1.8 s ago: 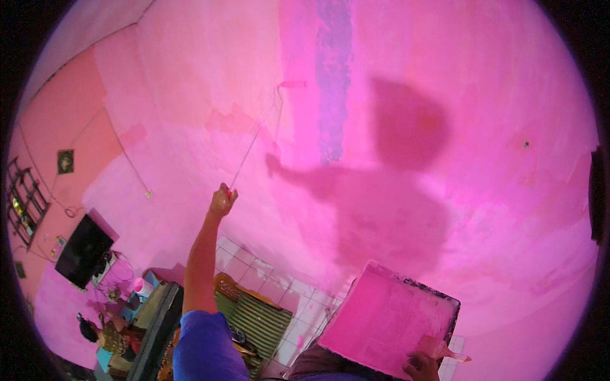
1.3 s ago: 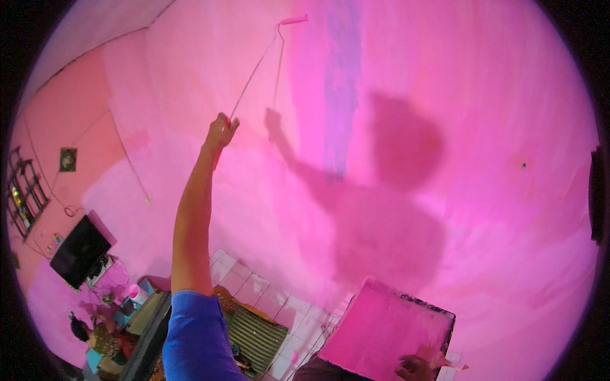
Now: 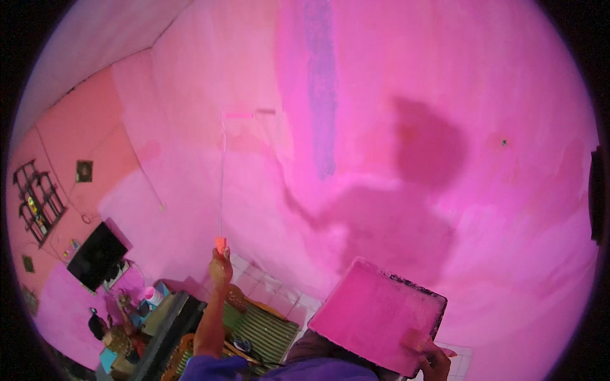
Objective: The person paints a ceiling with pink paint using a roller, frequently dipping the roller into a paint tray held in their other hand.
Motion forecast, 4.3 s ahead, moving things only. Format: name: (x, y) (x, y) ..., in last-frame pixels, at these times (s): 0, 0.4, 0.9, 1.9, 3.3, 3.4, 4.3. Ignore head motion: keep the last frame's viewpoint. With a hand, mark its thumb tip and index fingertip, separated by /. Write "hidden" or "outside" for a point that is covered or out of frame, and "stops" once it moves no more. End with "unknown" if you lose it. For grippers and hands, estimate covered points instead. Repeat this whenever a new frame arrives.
long paint roller with orange handle: (222, 189) (227, 149) (234, 72) (245, 32) (243, 1) outside (249, 57)
left hand: (227, 250)/(219, 252) (224, 223)/(220, 225) (226, 130)/(221, 129) (231, 67)/(226, 71) (228, 21)/(226, 22) (230, 18)/(225, 20) (231, 99)/(227, 95)
right hand: (424, 357)/(428, 351) (459, 374)/(454, 370) (443, 362)/(429, 361) (440, 366)/(428, 369) (430, 373)/(431, 370) (426, 371)/(422, 371) (422, 372)/(419, 370)

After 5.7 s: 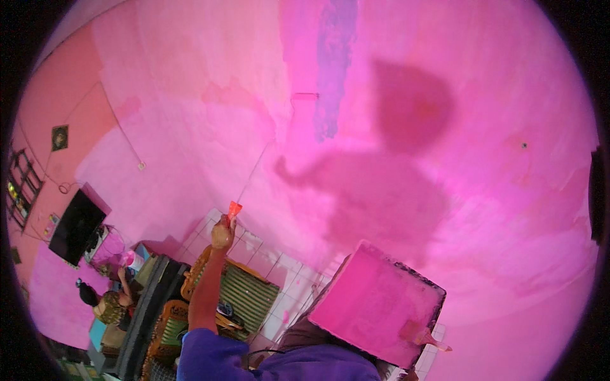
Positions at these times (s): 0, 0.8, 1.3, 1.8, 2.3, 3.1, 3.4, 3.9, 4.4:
long paint roller with orange handle: (255, 169) (230, 98) (226, 133) (233, 137) (262, 180) (238, 136) (238, 137) (260, 140) (245, 132)
left hand: (234, 218)/(228, 219) (209, 153)/(203, 155) (195, 175)/(187, 176) (204, 183)/(197, 183) (235, 201)/(226, 198) (200, 153)/(185, 154) (201, 150)/(185, 152) (238, 140)/(221, 128) (213, 127)/(197, 131)
right hand: (409, 371)/(405, 369) (399, 376)/(396, 375) (401, 372)/(395, 375) (400, 368)/(395, 370) (400, 374)/(394, 375) (397, 369)/(393, 371) (397, 370)/(392, 371) (390, 375)/(386, 375) (387, 376)/(379, 376)

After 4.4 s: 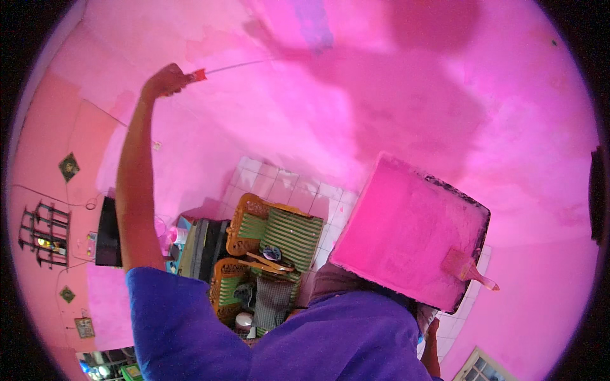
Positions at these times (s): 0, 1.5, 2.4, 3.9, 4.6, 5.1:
long paint roller with orange handle: (231, 67) (227, 31) (226, 41) (303, 197) (450, 253) (500, 291)
left hand: (194, 75)/(179, 86) (172, 38)/(154, 55) (180, 47)/(160, 58) (278, 252)/(276, 259) (392, 282)/(392, 265) (426, 307)/(431, 282)
right hand: (435, 314)/(427, 313) (432, 314)/(425, 314) (429, 310)/(422, 312) (509, 324)/(512, 318) (431, 282)/(420, 259) (457, 299)/(459, 289)

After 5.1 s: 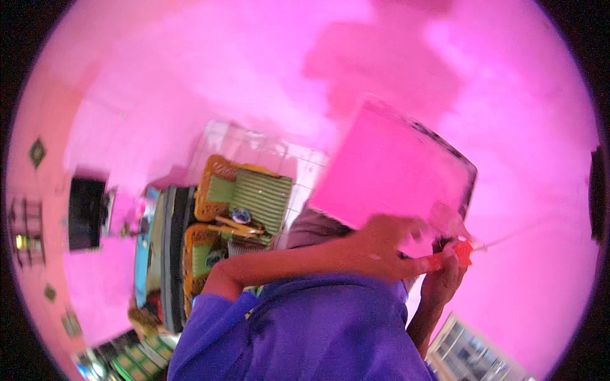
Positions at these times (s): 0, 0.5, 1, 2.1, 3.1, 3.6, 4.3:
long paint roller with orange handle: (496, 244) (477, 242) (433, 221) (439, 234) (438, 250) (433, 256) (477, 180)
left hand: (418, 261)/(420, 234) (320, 155)/(318, 154) (337, 150)/(333, 155) (341, 144)/(343, 148) (342, 146)/(345, 152) (339, 145)/(341, 150) (342, 146)/(336, 147)
right hand: (449, 252)/(449, 243) (430, 315)/(434, 307) (409, 323)/(419, 317) (457, 322)/(464, 317) (424, 335)/(452, 315) (425, 343)/(430, 342) (455, 297)/(454, 296)

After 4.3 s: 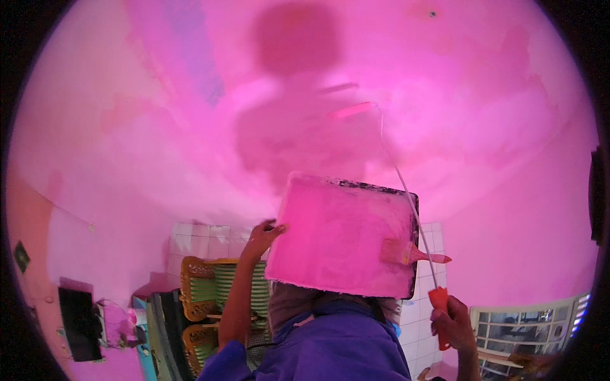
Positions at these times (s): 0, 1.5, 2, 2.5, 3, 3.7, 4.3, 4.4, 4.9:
long paint roller with orange handle: (412, 205) (332, 153) (316, 127) (285, 119) (344, 138) (374, 123) (380, 127) (379, 126) (400, 91)
left hand: (281, 228)/(278, 230) (343, 159)/(347, 175) (334, 127)/(340, 137) (305, 109)/(307, 121) (354, 121)/(360, 136) (369, 95)/(370, 102) (372, 100)/(373, 107) (370, 99)/(371, 105) (388, 54)/(391, 63)
right hand: (437, 312)/(436, 311) (346, 203)/(342, 206) (336, 165)/(330, 166) (272, 164)/(272, 167) (356, 181)/(351, 185) (396, 153)/(388, 154) (405, 154)/(395, 154) (405, 151)/(396, 152) (435, 148)/(419, 146)

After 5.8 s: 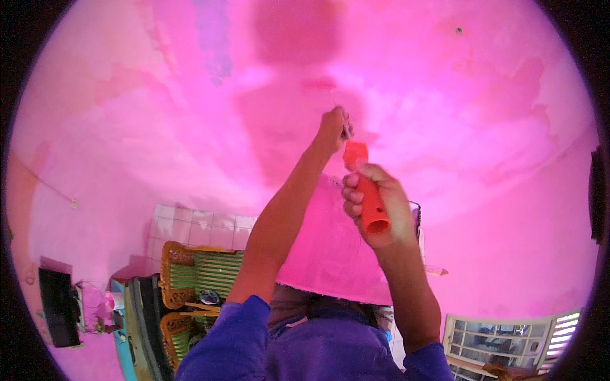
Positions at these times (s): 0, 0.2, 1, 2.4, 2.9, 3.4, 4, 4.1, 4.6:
long paint roller with orange handle: (348, 135) (358, 109) (369, 79) outside (467, 103) (473, 148) (452, 208) (445, 214) (431, 219)
left hand: (343, 106)/(342, 115) (353, 81)/(352, 90) (363, 67)/(362, 71) outside (461, 95)/(469, 111) (503, 162)/(509, 185) (487, 209)/(488, 223) (481, 212)/(483, 226) (465, 213)/(468, 227)
right hand: (363, 163)/(358, 166) (384, 156)/(372, 158) (411, 94)/(410, 95) unknown

